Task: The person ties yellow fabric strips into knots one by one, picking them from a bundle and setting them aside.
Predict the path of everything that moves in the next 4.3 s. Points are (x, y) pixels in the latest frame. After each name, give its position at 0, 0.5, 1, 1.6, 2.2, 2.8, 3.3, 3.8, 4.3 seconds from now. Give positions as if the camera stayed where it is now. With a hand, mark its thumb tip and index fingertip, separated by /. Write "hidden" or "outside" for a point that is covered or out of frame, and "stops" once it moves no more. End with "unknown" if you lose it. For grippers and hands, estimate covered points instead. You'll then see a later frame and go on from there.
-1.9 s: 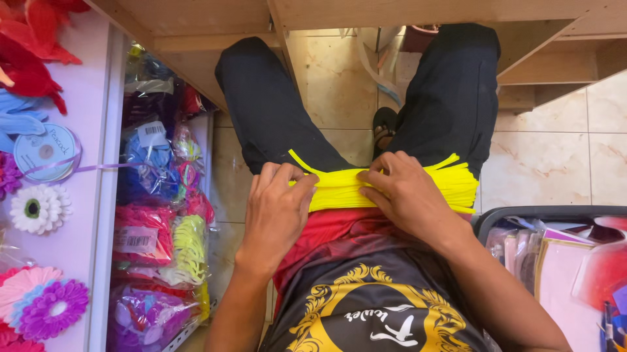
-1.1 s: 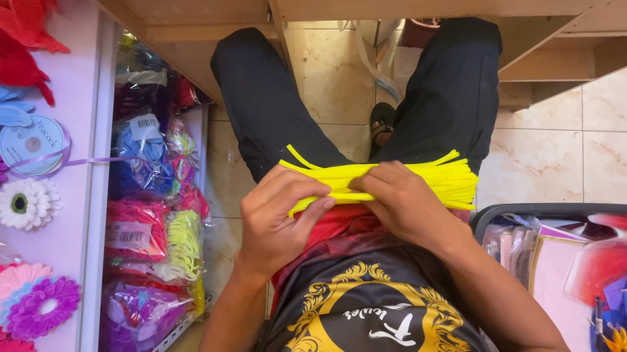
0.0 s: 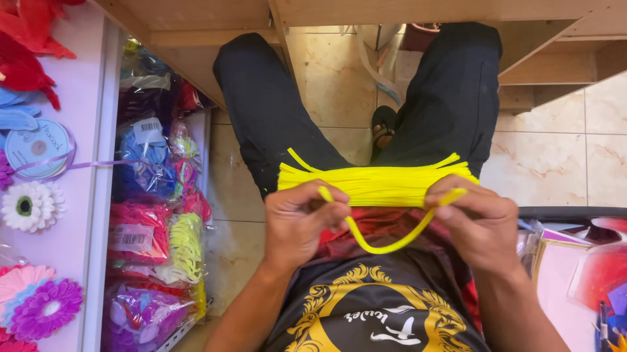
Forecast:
yellow pipe cleaner strip: (380, 250) (379, 240) (373, 240) (376, 217) (345, 204) (356, 225) (367, 246) (374, 242) (362, 235)
left hand: (347, 209)/(346, 198) (385, 213)/(382, 209) (378, 208)/(382, 216) (349, 190)/(349, 181) (317, 171)/(323, 177) (332, 174)/(335, 173) (357, 189)/(357, 203) (358, 189)/(354, 212) (340, 179)/(345, 182)
right hand: (433, 211)/(430, 200) (382, 222)/(383, 217) (374, 225)/(376, 223) (388, 208)/(358, 238) (381, 235)/(364, 247) (401, 230)/(374, 216) (373, 273)/(364, 257) (379, 257)/(366, 253) (375, 292)/(366, 277)

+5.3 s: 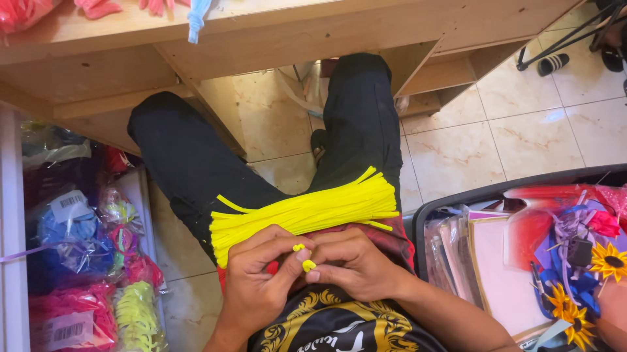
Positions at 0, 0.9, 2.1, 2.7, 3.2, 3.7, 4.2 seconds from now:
yellow pipe cleaner strip: (305, 259) (303, 251) (299, 249) (288, 249) (286, 254) (288, 253) (285, 248)
left hand: (308, 249)/(314, 244) (307, 254)/(307, 247) (300, 254)/(295, 246) (273, 238)/(281, 238) (271, 239)/(279, 239) (276, 237)/(283, 252) (272, 232)/(281, 241)
right hand: (305, 275)/(310, 277) (309, 262)/(315, 276) (311, 255)/(305, 244) (300, 252)/(311, 278) (295, 260)/(298, 282) (291, 274)/(297, 289) (289, 267)/(300, 281)

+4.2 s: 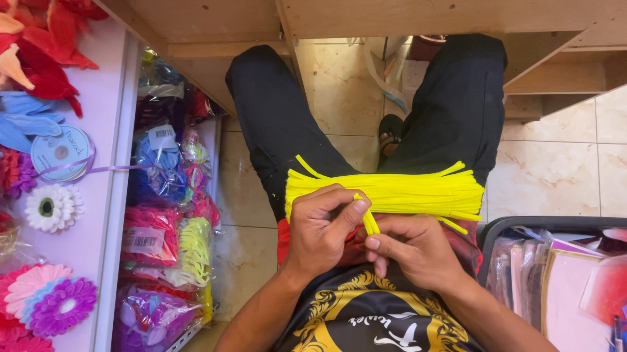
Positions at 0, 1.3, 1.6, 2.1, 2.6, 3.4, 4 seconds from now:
yellow pipe cleaner strip: (368, 219) (393, 215) (392, 218) (394, 221) (381, 220) (384, 224) (381, 231)
left hand: (365, 199)/(369, 211) (383, 213)/(388, 212) (379, 210)/(387, 211) (386, 214)/(391, 217) (384, 215)/(381, 223) (381, 213)/(381, 216) (376, 233)/(382, 233)
right hand: (364, 239)/(371, 256) (421, 200)/(411, 182) (423, 205)/(412, 190) (414, 206)/(424, 194) (386, 229)/(386, 207) (381, 232)/(384, 220) (390, 232)/(383, 235)

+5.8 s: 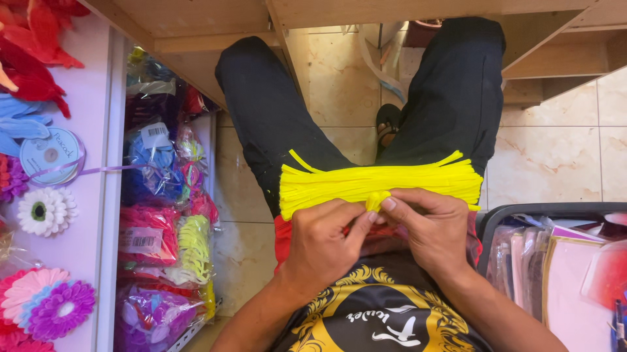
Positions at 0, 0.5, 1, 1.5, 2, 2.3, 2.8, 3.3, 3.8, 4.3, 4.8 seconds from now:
yellow pipe cleaner strip: (376, 201) (378, 208) (375, 210) (373, 211) (381, 213) (378, 220) (380, 200) hidden hidden hidden hidden
yellow pipe cleaner strip: hidden hidden hidden hidden hidden hidden hidden hidden hidden (380, 225) (392, 246)
left hand: (375, 210)/(371, 216) (375, 217)/(371, 226) (372, 213)/(368, 223) (365, 213)/(360, 224) (371, 216)/(366, 228) (373, 221)/(366, 236) (370, 210)/(369, 215) (347, 200)/(346, 199) (354, 202)/(352, 207) (337, 223)/(340, 219) (257, 226)/(262, 217)
right hand: (384, 199)/(384, 191) (378, 205)/(372, 201) (379, 203)/(373, 198) (378, 210)/(367, 207) (373, 219)/(367, 224) (379, 212)/(379, 239) (385, 200)/(373, 196) outside (383, 212)/(381, 209) (427, 233)/(416, 227) (499, 262)/(473, 271)

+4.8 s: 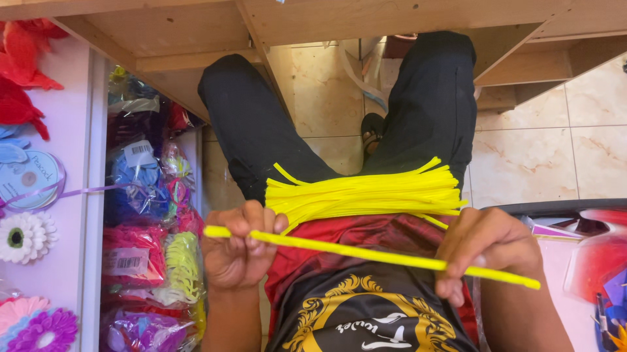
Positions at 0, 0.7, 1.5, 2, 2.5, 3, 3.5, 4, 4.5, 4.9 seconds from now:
yellow pipe cleaner strip: (372, 255) (347, 239) (326, 226) (316, 223) (331, 240) (347, 243) (353, 225) (346, 229) (339, 230) (329, 226)
left hand: (240, 242)/(244, 233) (342, 214)/(338, 220) (302, 205)/(307, 202) (292, 200)/(297, 199) (304, 195)/(312, 194) (337, 210)/(336, 227) (350, 223)/(352, 225) (342, 211)/(346, 218) (330, 208)/(335, 216) (316, 203)/(321, 204)
right hand: (474, 265)/(450, 276) (361, 235)/(352, 220) (356, 237)/(335, 261) (356, 257)/(338, 256) (354, 260)/(344, 245) (349, 264)/(345, 259) (347, 245)/(353, 251) (351, 243)/(349, 226) (339, 245)/(342, 252) (346, 257)/(338, 221)

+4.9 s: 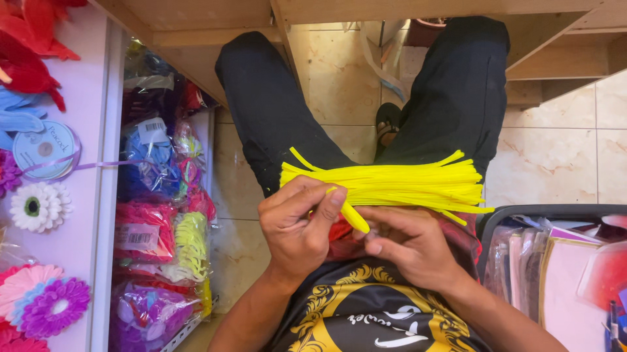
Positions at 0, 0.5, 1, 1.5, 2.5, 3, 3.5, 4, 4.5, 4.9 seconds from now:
yellow pipe cleaner strip: (351, 214) (359, 221) (356, 219) (375, 212) (370, 215) (372, 220) (376, 235) (375, 210) (377, 204) (381, 208)
left hand: (339, 189)/(343, 191) (360, 198)/(362, 212) (351, 194)/(350, 202) (367, 206)/(367, 210) (374, 211)/(371, 202) (370, 209)/(371, 211) (376, 238)/(373, 247) (367, 217)/(364, 235) (369, 212)/(369, 220) (375, 212)/(377, 228)
right hand: (363, 247)/(356, 210) (355, 241)/(352, 243) (364, 235)/(359, 229) (397, 202)/(396, 186) (368, 227)/(369, 210) (372, 223)/(370, 217) (385, 233)/(369, 234) (393, 209)/(386, 205) (394, 215)/(383, 210) (392, 210)/(384, 211)

